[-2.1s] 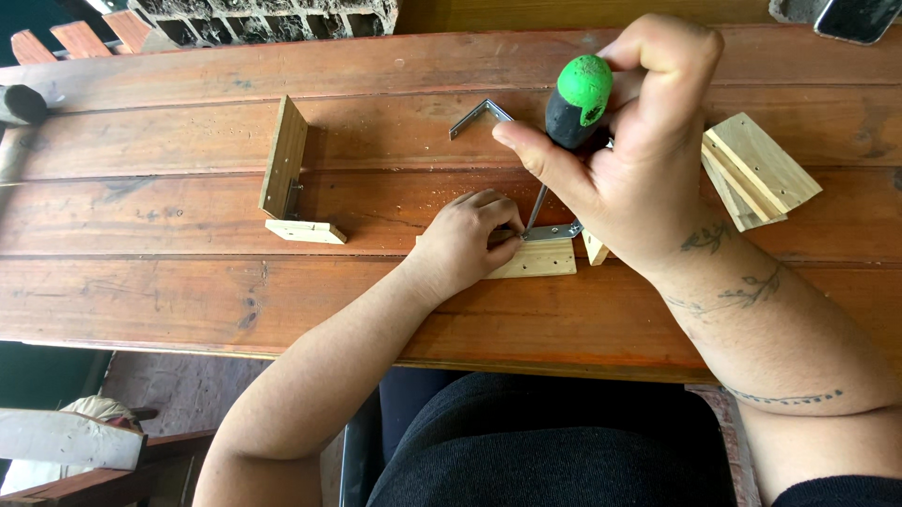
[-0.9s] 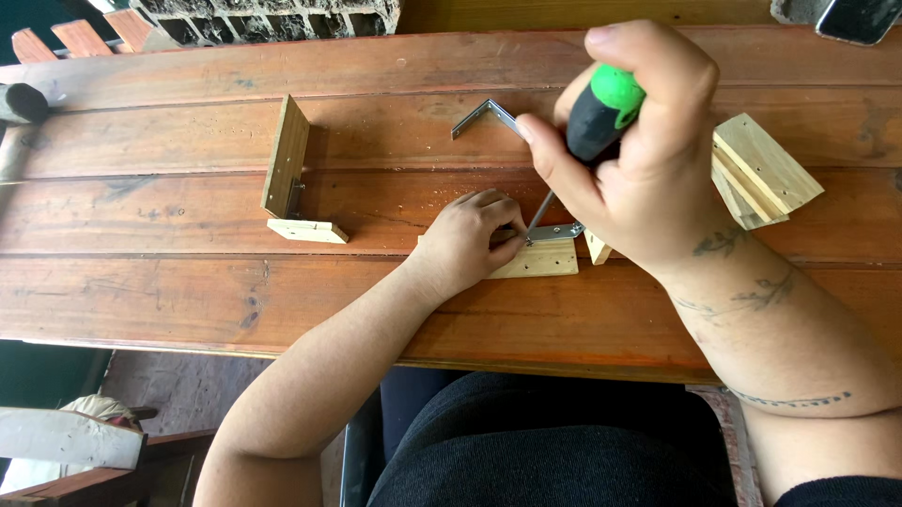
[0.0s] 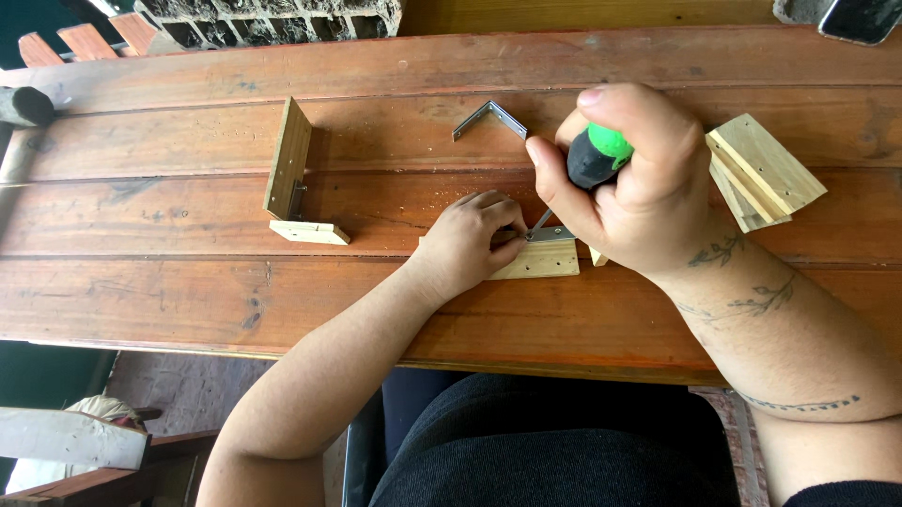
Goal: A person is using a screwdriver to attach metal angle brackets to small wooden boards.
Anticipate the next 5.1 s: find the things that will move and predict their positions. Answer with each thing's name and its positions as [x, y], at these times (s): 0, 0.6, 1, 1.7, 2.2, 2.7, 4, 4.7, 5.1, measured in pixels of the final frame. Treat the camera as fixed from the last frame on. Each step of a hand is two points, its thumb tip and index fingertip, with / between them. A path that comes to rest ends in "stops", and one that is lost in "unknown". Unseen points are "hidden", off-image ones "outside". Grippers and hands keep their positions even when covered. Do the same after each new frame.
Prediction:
green and black screwdriver: [589, 165] [610, 123] [609, 121] [625, 103] [601, 81] [625, 83] [666, 140] [553, 191] [553, 191]
small wooden board with metal bracket attached: [595, 255] [592, 238] [593, 238] [595, 238] [594, 231] [595, 232] [596, 229] [544, 238] hidden
right hand: [538, 142]/[583, 103] [542, 110]/[609, 54] [535, 110]/[598, 49] [545, 111]/[595, 27] [538, 112]/[565, 0] [545, 107]/[589, 10] [638, 151]/[653, 113] [573, 222]/[563, 223] [560, 243]/[558, 250]

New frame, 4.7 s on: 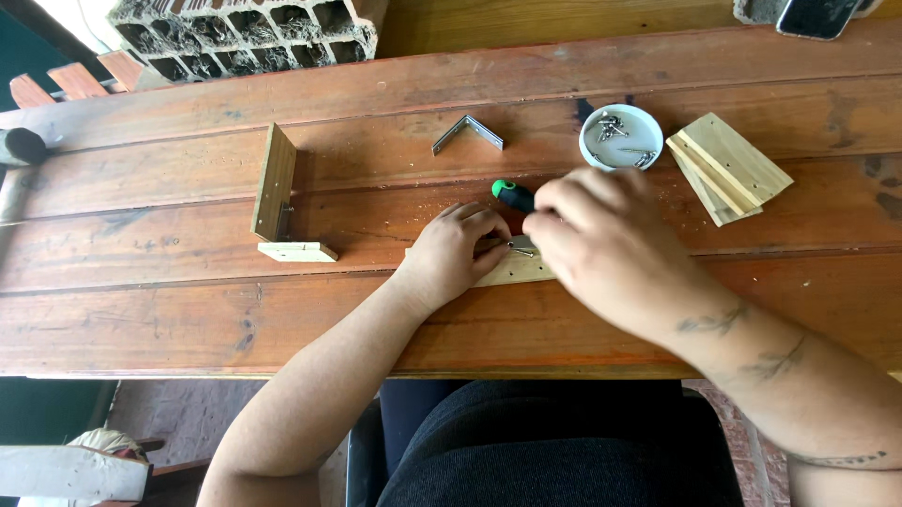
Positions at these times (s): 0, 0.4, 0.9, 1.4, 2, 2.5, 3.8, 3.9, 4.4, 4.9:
small wooden board with metal bracket attached: [524, 245] hidden hidden hidden hidden [576, 223] [575, 227] [576, 229] [575, 229] [577, 258]
small metal screw: [523, 252] [523, 252] [523, 252] [523, 252] [523, 252] [523, 252] [523, 252] [523, 252] [515, 236] [508, 220]
right hand: [545, 229]/[536, 230] [538, 249]/[536, 256] [533, 247]/[535, 254] [516, 229]/[507, 223] [511, 229]/[514, 232] [515, 282]/[518, 285] [549, 299]/[530, 294] [554, 317]/[528, 319] [534, 315]/[528, 317] [520, 218]/[516, 218]

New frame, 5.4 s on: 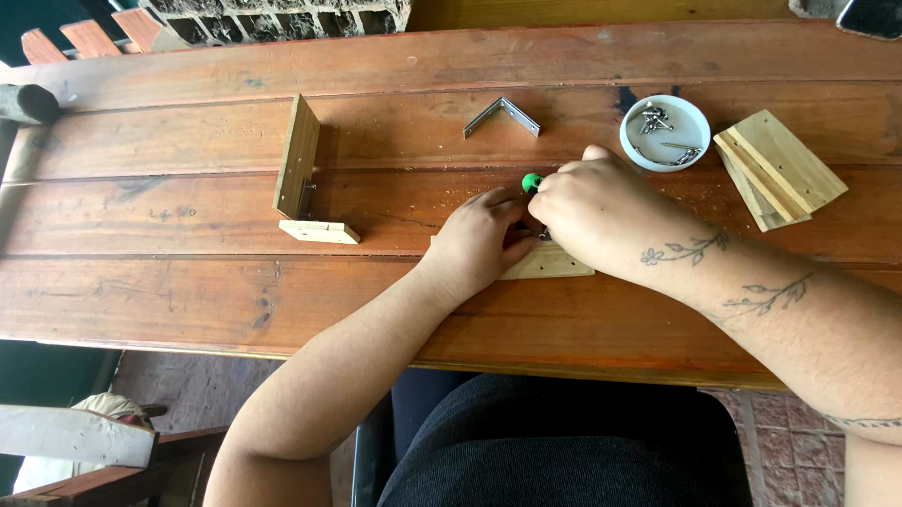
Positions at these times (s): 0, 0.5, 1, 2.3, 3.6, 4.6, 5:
green and black screwdriver: [534, 184] [534, 184] [534, 184] [534, 184] hidden [599, 132] [601, 130]
right hand: [550, 220]/[547, 219] [531, 223]/[538, 224] [542, 223]/[547, 223] [533, 227]/[549, 233] unknown

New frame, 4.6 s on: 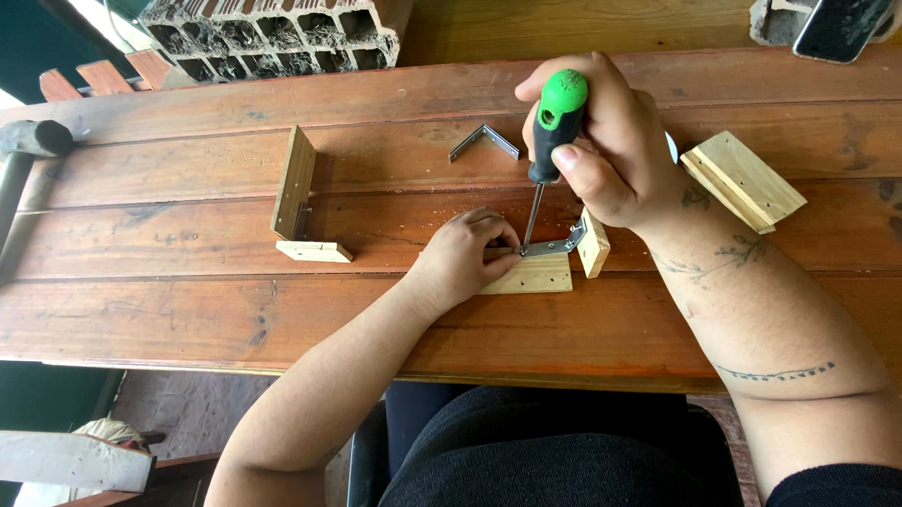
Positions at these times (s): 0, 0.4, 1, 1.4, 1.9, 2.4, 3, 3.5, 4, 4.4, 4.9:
small wooden board with metal bracket attached: [586, 242] [588, 241] [586, 241] [585, 240] [585, 241] [583, 243] [584, 243] [585, 248] [584, 252] [582, 262] [584, 250]
right hand: [553, 145]/[530, 96] [563, 143]/[532, 103] [567, 150]/[537, 126] [544, 160]/[530, 120] [535, 154]/[536, 85] [554, 166]/[538, 91] [531, 180]/[521, 98] [526, 174]/[532, 90] [522, 173]/[533, 91] [521, 172]/[531, 92] [514, 178]/[527, 94]

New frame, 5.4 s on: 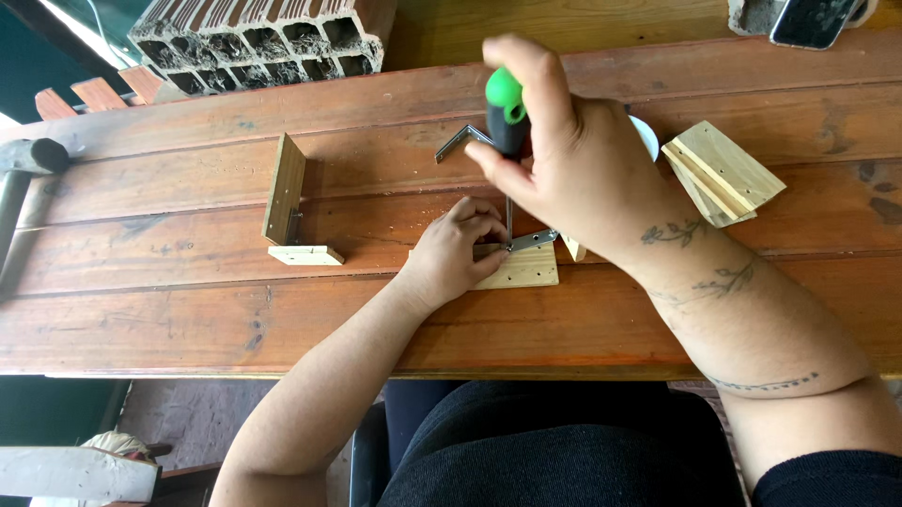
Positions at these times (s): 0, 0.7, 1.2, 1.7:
green and black screwdriver: [509, 135] [502, 147] [501, 147] [497, 157]
right hand: [476, 155]/[500, 62] [493, 167]/[465, 87] [491, 170]/[463, 83] [502, 182]/[477, 90]

